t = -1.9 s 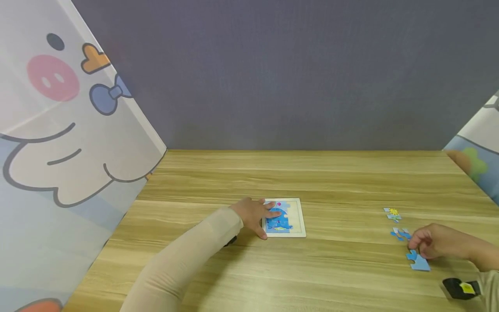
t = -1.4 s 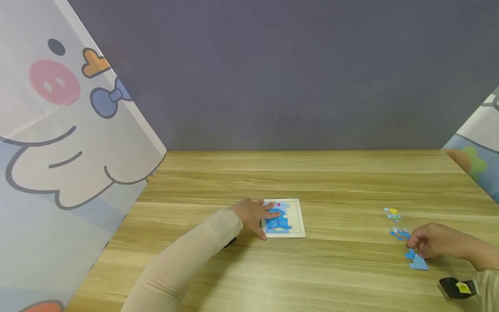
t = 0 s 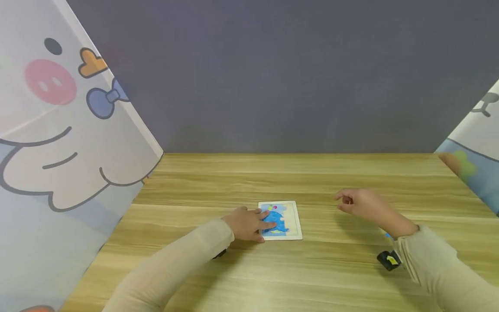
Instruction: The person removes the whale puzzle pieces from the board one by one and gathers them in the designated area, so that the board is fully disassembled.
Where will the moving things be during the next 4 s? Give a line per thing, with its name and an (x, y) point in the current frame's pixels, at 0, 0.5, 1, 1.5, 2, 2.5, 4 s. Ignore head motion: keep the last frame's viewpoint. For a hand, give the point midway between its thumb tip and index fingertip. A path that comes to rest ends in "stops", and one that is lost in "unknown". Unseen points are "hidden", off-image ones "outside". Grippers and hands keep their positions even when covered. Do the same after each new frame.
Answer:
light blue puzzle piece with pink spot: (277, 208) (277, 208) (277, 208) (277, 208) (276, 208) (276, 207) (329, 201)
right hand: (339, 206) (306, 212) (290, 214) (286, 218) (283, 217) (284, 215) (338, 206)

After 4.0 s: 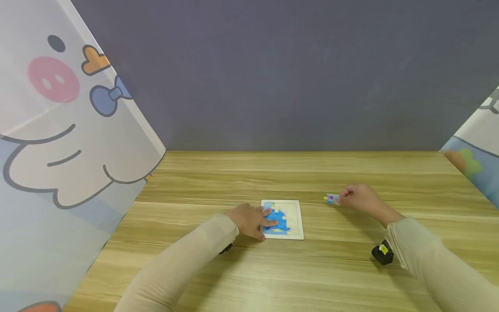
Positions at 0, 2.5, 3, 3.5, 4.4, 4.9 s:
light blue puzzle piece with pink spot: (332, 199) hidden hidden (367, 211) stops
left hand: (272, 236) (272, 236) (273, 235) (275, 229) stops

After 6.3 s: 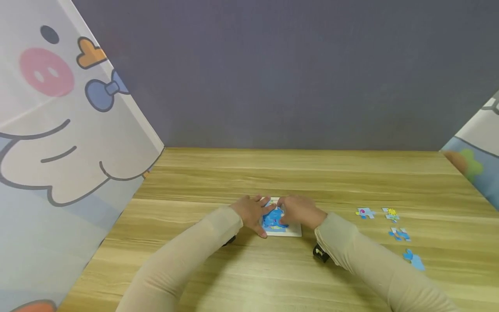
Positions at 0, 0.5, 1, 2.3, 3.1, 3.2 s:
bright blue whale body puzzle piece: (277, 216) (277, 215) (279, 218) (314, 216) (343, 218) (345, 218)
right hand: (279, 219) (279, 213) (280, 214) (313, 211) (343, 213) (345, 213)

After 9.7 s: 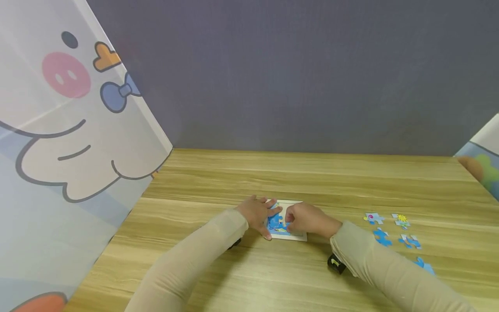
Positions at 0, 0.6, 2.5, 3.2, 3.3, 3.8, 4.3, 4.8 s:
blue edge puzzle piece with whale belly: (284, 230) (287, 227) (392, 253) (397, 262) (395, 262) (396, 262) stops
left hand: (278, 227) (277, 227) (271, 245) (269, 242) (269, 241) (268, 240) (269, 240) (269, 247)
right hand: (289, 233) (294, 229) (404, 254) (406, 261) (405, 262) (406, 262) (407, 262) (389, 249)

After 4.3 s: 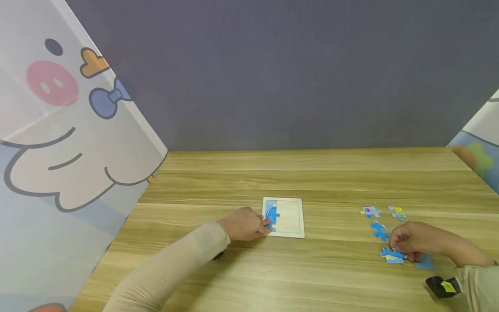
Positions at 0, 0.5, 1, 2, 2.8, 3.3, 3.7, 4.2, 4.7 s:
pale blue sky corner puzzle piece: (270, 204) (270, 204) (270, 204) (270, 204) (267, 206) (267, 206) (266, 206) (277, 199) (314, 189)
left hand: (267, 239) (268, 246) (267, 248) (265, 240) (266, 238) (265, 237) (265, 237) (267, 236) (271, 227)
right hand: (404, 255) (386, 243) (334, 216) (282, 213) (275, 213) (273, 216) (272, 214) (282, 206) (318, 187)

